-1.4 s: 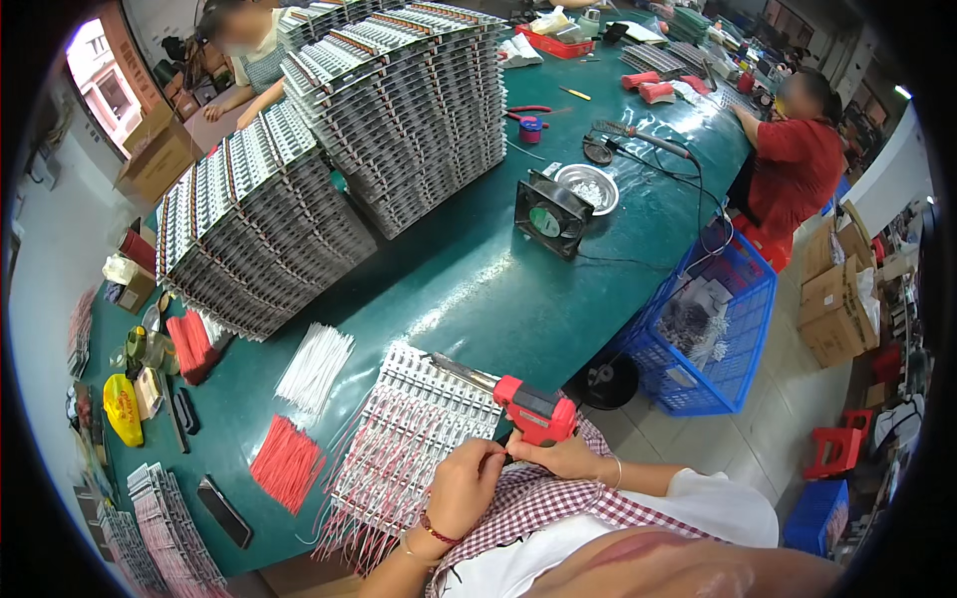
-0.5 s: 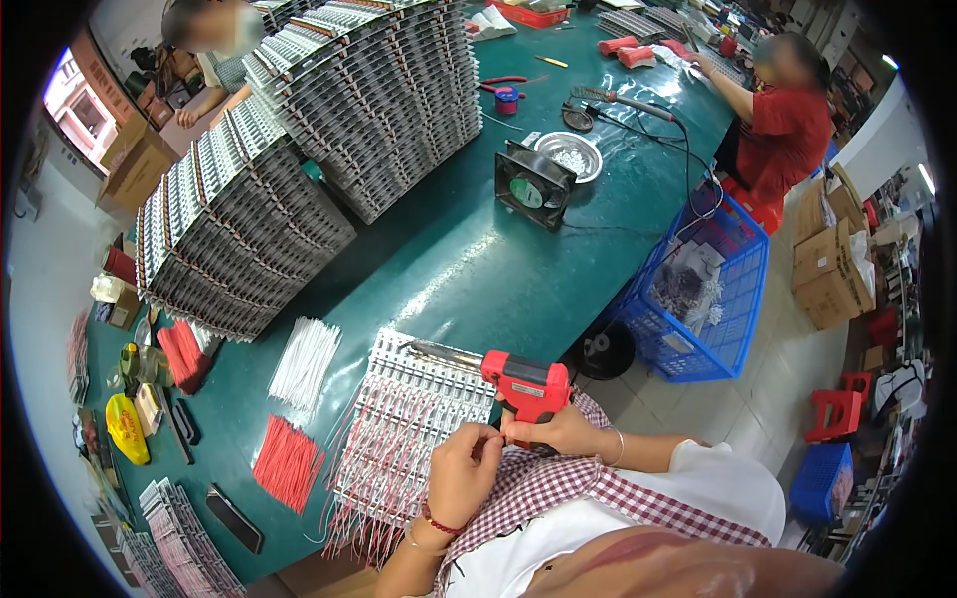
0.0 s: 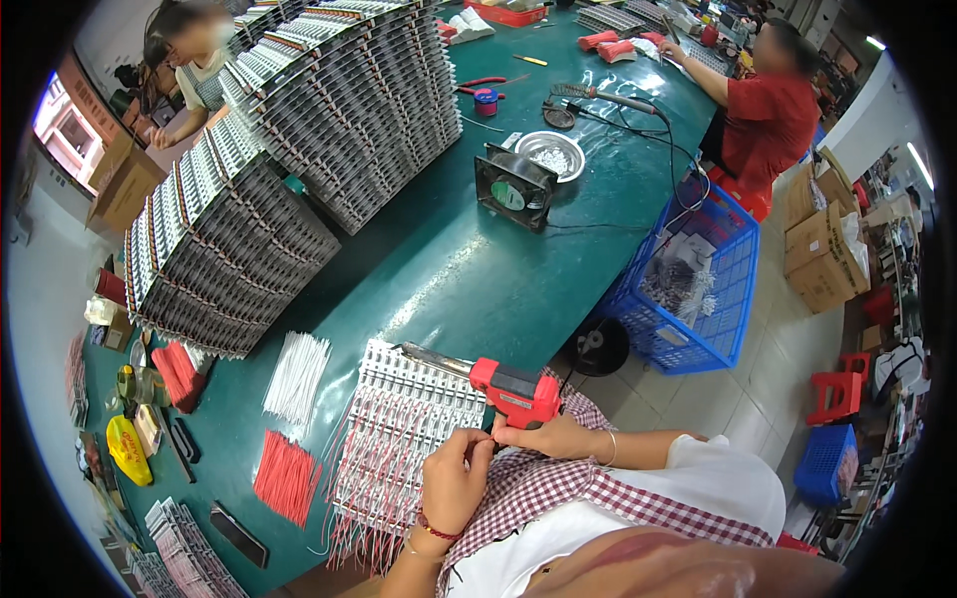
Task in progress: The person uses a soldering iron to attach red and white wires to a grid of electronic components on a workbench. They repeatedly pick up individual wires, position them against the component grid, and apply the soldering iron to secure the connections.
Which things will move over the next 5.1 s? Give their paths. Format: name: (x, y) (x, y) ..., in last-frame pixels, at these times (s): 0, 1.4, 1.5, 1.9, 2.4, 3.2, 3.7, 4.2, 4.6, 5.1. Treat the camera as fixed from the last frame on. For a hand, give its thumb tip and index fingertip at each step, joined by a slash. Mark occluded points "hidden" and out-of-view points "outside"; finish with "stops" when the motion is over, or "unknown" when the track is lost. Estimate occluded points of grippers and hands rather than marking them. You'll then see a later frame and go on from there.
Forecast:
red soldering gun: (504, 386) (507, 384) (509, 381) (538, 357) (579, 391) (576, 398) (581, 397) (587, 404) (592, 399) (594, 407)
small bunch of red wires: hidden (489, 443) (489, 440) (467, 428) (442, 414) (439, 407) (440, 407) (449, 410) (448, 409) (459, 411)
left hand: (486, 441)/(483, 441) (485, 446)/(485, 443) (481, 445)/(481, 441) (442, 436)/(444, 431) (436, 426)/(440, 415) (439, 416)/(439, 412) (435, 420)/(436, 411) (449, 419)/(447, 413) (447, 417)/(444, 414) (457, 420)/(456, 418)
right hand: (496, 438)/(494, 426) (497, 437)/(500, 435) (500, 433)/(503, 433) (534, 403)/(521, 379) (577, 424)/(564, 408) (571, 435)/(570, 430) (573, 433)/(572, 429) (581, 441)/(580, 435) stops

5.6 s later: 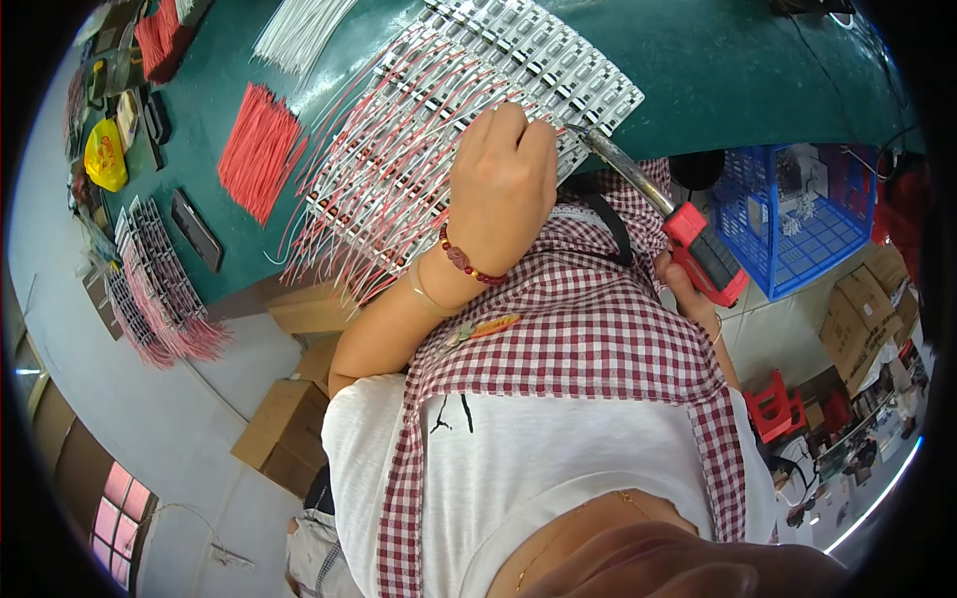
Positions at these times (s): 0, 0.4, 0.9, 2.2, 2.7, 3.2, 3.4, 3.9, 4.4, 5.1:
red soldering gun: (692, 239) (705, 243) (692, 239) (695, 247) (712, 246) (758, 221) (779, 208) (913, 247) (909, 192) (706, 243)
single red wire: hidden hidden hidden hidden hidden hidden hidden (237, 129) (289, 98) hidden
left hand: (544, 139)/(547, 141) (543, 137)/(543, 141) (540, 136)/(542, 140) (560, 137)/(553, 135) (560, 135)/(553, 136) (290, 83)/(272, 75) (267, 124)/(261, 126) (238, 119)/(238, 120) (294, 103)/(289, 100) (556, 151)/(556, 158)
right hand: (656, 270)/(662, 254) (669, 272)/(668, 263) (655, 270)/(661, 256) (658, 274)/(664, 261) (671, 273)/(672, 258) (735, 254)/(727, 213) (755, 241)/(743, 201) (892, 244)/(891, 207) (882, 181)/(874, 148) (675, 267)/(671, 260)

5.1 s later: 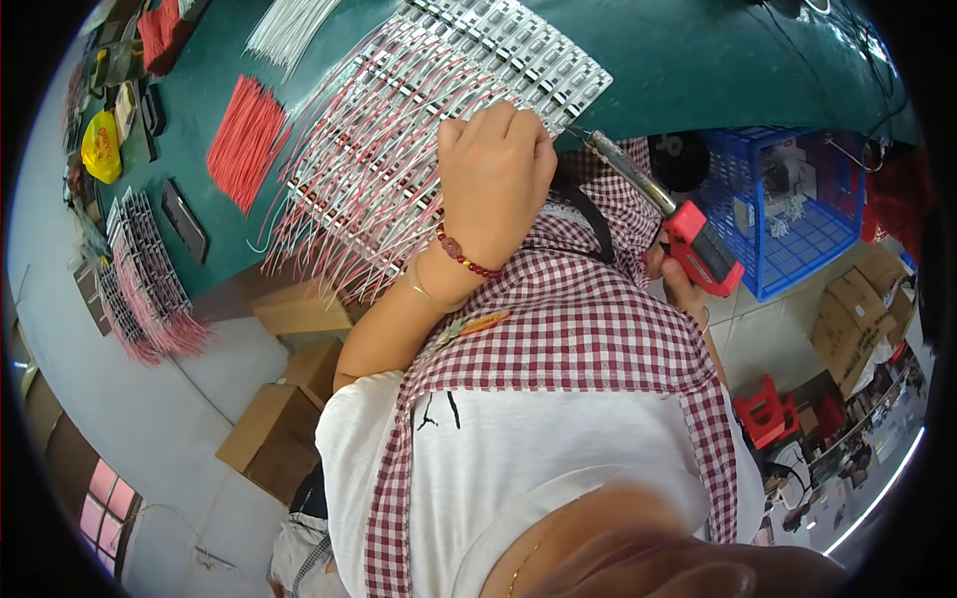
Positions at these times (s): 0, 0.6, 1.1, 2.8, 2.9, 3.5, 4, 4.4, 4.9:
red soldering gun: (691, 235) (689, 240) (728, 212) (796, 175) (800, 185) (862, 185) (801, 101) (732, 46) (760, 61)
circuit board panel with red and white wires: (437, 127) (437, 127) (437, 130) (133, 267) stops
white circuit board panel: hidden hidden hidden hidden hidden outside (470, 74) (473, 90) (483, 91)
left hand: (535, 140)/(534, 145) (536, 135)/(535, 143) (472, 198)/(467, 136) unknown
right hand: (659, 260)/(655, 253) (647, 265)/(651, 255) (702, 245)/(688, 204) (772, 209)/(755, 155) (775, 218)/(760, 165) (836, 200)/(823, 146) (796, 137)/(765, 98) (735, 79)/(691, 50) (749, 89)/(712, 61)

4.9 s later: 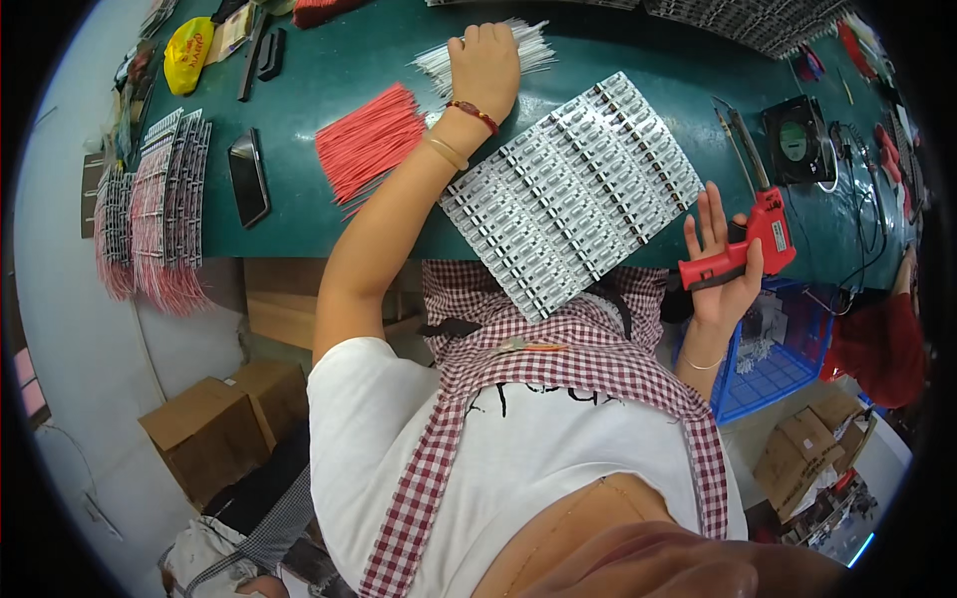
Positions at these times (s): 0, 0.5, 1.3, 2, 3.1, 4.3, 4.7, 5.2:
red soldering gun: (769, 221) (744, 206) (759, 164) (795, 219) (752, 211) (605, 232) (615, 247) (628, 253)
white circuit board panel: (576, 194) (580, 193) (587, 173) stops
small bunch of white wires: (493, 42) (469, 55) (535, 265) hidden (445, 98) (419, 216) stops
left hand: (510, 44)/(504, 39) (477, 60)/(494, 62) (529, 263)/(532, 275) (523, 40)/(517, 48) (448, 89)/(460, 80) (448, 211)/(463, 184) (449, 210)/(466, 185) (457, 218)/(471, 190)
right hand: (757, 239)/(738, 218) (736, 226)/(711, 211) (757, 184)/(729, 172) (787, 237)/(764, 215) (744, 239)/(715, 215) (585, 274)/(586, 284) (586, 289)/(597, 275) (602, 293)/(607, 268)

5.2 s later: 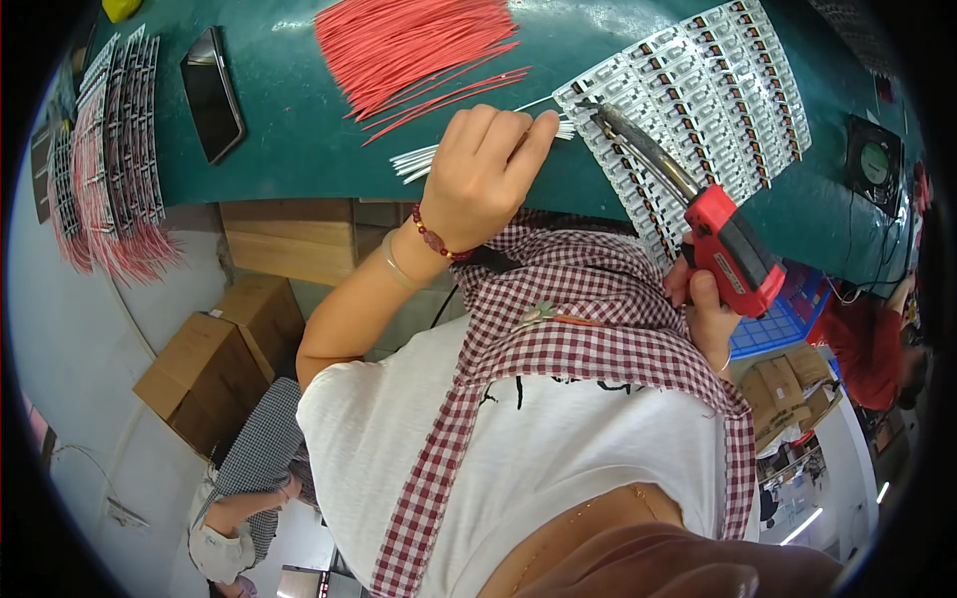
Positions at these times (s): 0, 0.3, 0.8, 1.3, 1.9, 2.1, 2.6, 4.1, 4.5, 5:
red soldering gun: (721, 230) (706, 227) (698, 230) (689, 230) (718, 241) (710, 241) (710, 242) (718, 259) (710, 261) (718, 268)
small bunch of white wires: (473, 147) (477, 141) (476, 140) (476, 141) (485, 154) (485, 151) (483, 153) (493, 161) (503, 170) (503, 171)
left hand: (520, 144)/(551, 113) (520, 143)/(552, 113) (520, 139)/(551, 112) (519, 138)/(551, 111) (529, 150)/(566, 122) (527, 149)/(563, 122) (525, 148)/(559, 122) (538, 157)/(568, 138) (550, 173)/(574, 142) (552, 174)/(570, 142)
right hand: (691, 275)/(687, 232) (669, 269)/(673, 240) (661, 271)/(667, 247) (656, 269)/(661, 250) (680, 284)/(678, 262) (670, 280)/(671, 268) (666, 278)/(669, 259) (674, 291)/(677, 271) (671, 298)/(673, 278) (674, 301)/(675, 277)

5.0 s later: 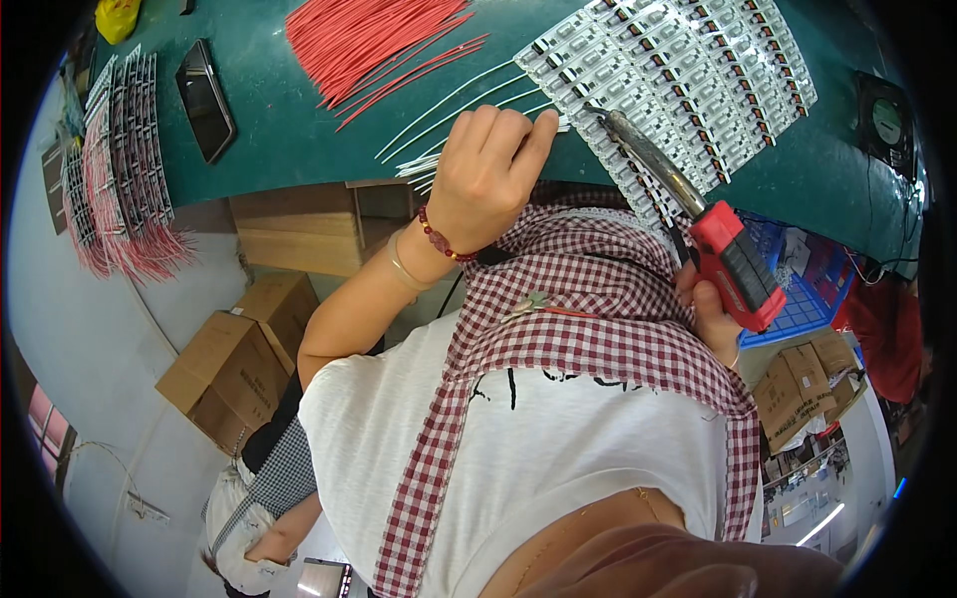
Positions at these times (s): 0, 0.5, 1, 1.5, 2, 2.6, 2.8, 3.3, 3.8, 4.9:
red soldering gun: (727, 245) (718, 247) (713, 251) (727, 257) (713, 257) (726, 263) (722, 263) (720, 265) (728, 270) (711, 267)
small bunch of white wires: (478, 149) (490, 161) (496, 165) (492, 162) (501, 168) (502, 167) (513, 175) stops
left hand: (531, 150)/(546, 114) (529, 159)/(559, 129) (533, 163)/(565, 135) (534, 159)/(564, 133) (542, 166)/(572, 138) (544, 166)/(573, 140) (549, 177)/(583, 147) (549, 174)/(586, 143) (556, 180)/(590, 152) (560, 173)/(587, 152)
right hand: (679, 283)/(681, 256) (677, 285)/(684, 252) (676, 281)/(678, 263) (688, 297)/(688, 270) (678, 288)/(682, 267) (695, 302)/(689, 271) (688, 298)/(687, 275) (681, 295)/(685, 274) (693, 300)/(691, 281) (682, 293)/(685, 279)

